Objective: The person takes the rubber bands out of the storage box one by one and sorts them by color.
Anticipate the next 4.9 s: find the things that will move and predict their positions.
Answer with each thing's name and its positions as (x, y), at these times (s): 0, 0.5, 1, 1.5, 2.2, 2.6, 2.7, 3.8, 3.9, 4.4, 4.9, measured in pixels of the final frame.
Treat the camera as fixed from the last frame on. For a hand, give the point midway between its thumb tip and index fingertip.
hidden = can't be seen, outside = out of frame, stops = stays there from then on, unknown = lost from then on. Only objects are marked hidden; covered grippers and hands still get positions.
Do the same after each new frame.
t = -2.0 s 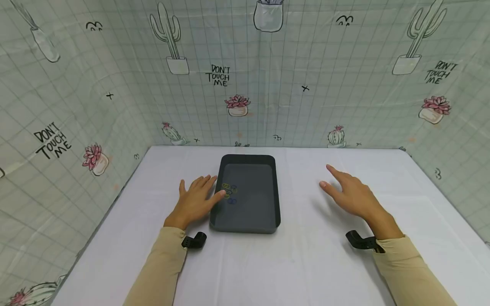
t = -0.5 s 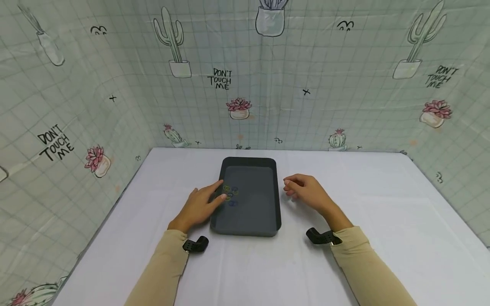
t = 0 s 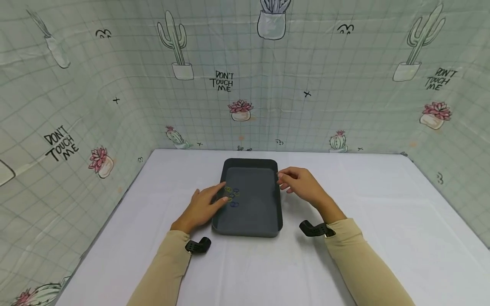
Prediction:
right hand: (279, 174) (274, 171) (259, 168) (246, 176) (239, 189) (239, 195) (239, 195) (238, 198) stops

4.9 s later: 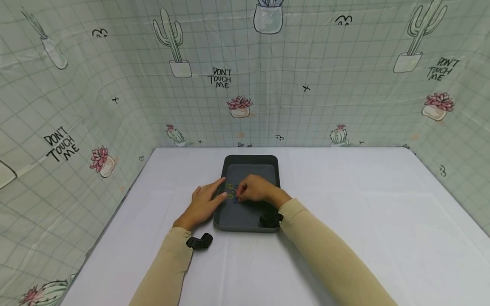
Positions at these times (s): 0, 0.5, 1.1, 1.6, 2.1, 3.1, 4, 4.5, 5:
small blue rubber band: (237, 201) (238, 198) (240, 193) (241, 191) (242, 189) (251, 178) (269, 174) (280, 174) (292, 176)
right hand: (240, 198) (241, 196) (243, 192) (243, 188) (244, 186) (253, 173) (270, 168) (281, 169) (293, 170)

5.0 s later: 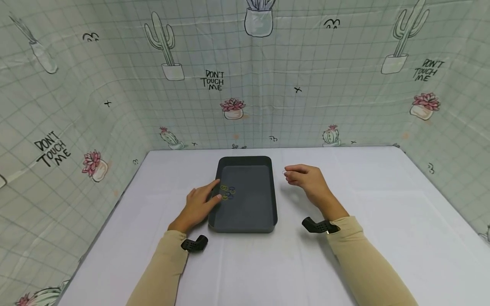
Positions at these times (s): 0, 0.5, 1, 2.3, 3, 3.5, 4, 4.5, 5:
right hand: (287, 170) (292, 169) (294, 171) (291, 176) (292, 176) (296, 173) (294, 172) (291, 170) (282, 172)

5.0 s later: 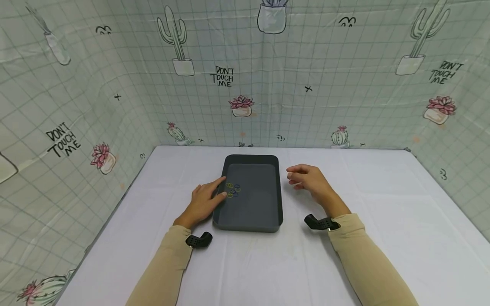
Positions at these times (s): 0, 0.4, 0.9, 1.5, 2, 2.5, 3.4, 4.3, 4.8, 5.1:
right hand: (289, 172) (279, 169) (264, 167) (248, 171) (243, 177) (240, 182) (241, 183) (244, 179) stops

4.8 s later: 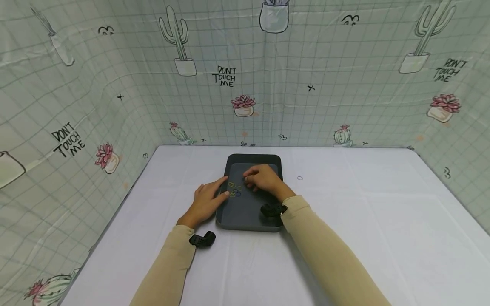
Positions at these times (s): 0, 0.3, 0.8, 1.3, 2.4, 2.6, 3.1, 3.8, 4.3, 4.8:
small blue rubber band: (245, 179) (245, 179) (245, 179) (245, 173) (274, 166) (276, 166) (283, 170) (298, 169) (305, 170) (309, 171)
right hand: (246, 178) (246, 177) (247, 177) (247, 171) (275, 163) (277, 164) (284, 168) (298, 167) (305, 167) (310, 168)

